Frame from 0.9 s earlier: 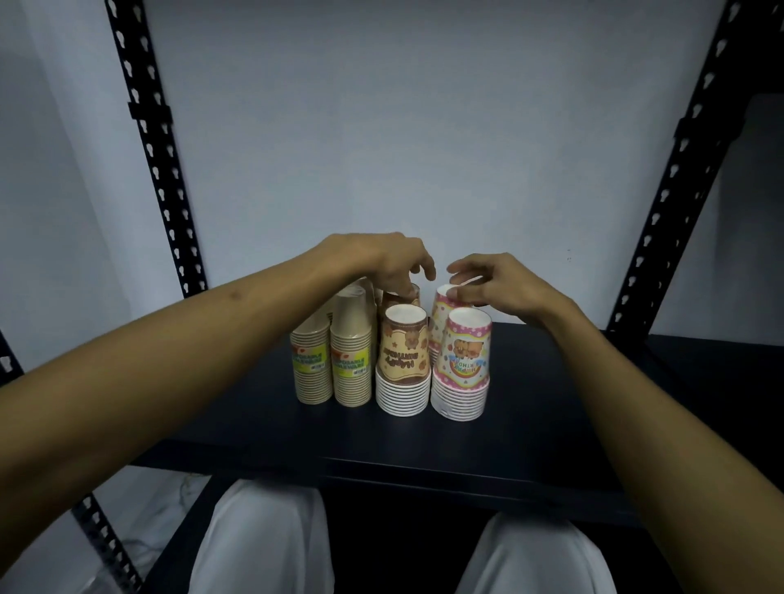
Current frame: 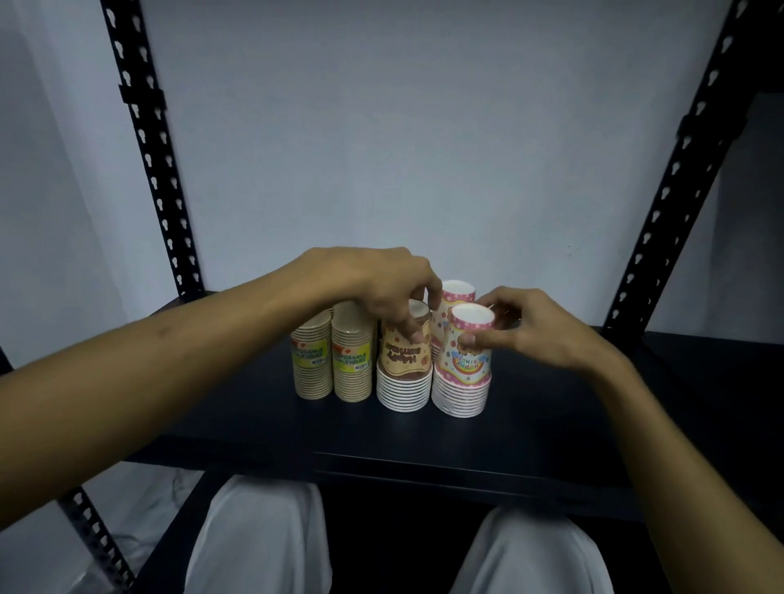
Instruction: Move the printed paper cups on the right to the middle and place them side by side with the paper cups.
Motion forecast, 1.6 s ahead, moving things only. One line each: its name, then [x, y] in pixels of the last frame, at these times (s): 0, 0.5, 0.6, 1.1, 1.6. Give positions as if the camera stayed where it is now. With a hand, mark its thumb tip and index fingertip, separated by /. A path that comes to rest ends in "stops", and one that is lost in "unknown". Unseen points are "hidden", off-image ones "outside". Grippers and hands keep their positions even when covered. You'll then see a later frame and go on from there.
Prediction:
left hand: [425, 341]/[434, 306] [417, 333]/[432, 302] [417, 333]/[432, 303] [429, 323]/[436, 284] [383, 262]/[369, 258]
right hand: [467, 338]/[471, 312] [462, 335]/[462, 307] [462, 335]/[462, 307] [462, 323]/[469, 296] [393, 291]/[398, 277]

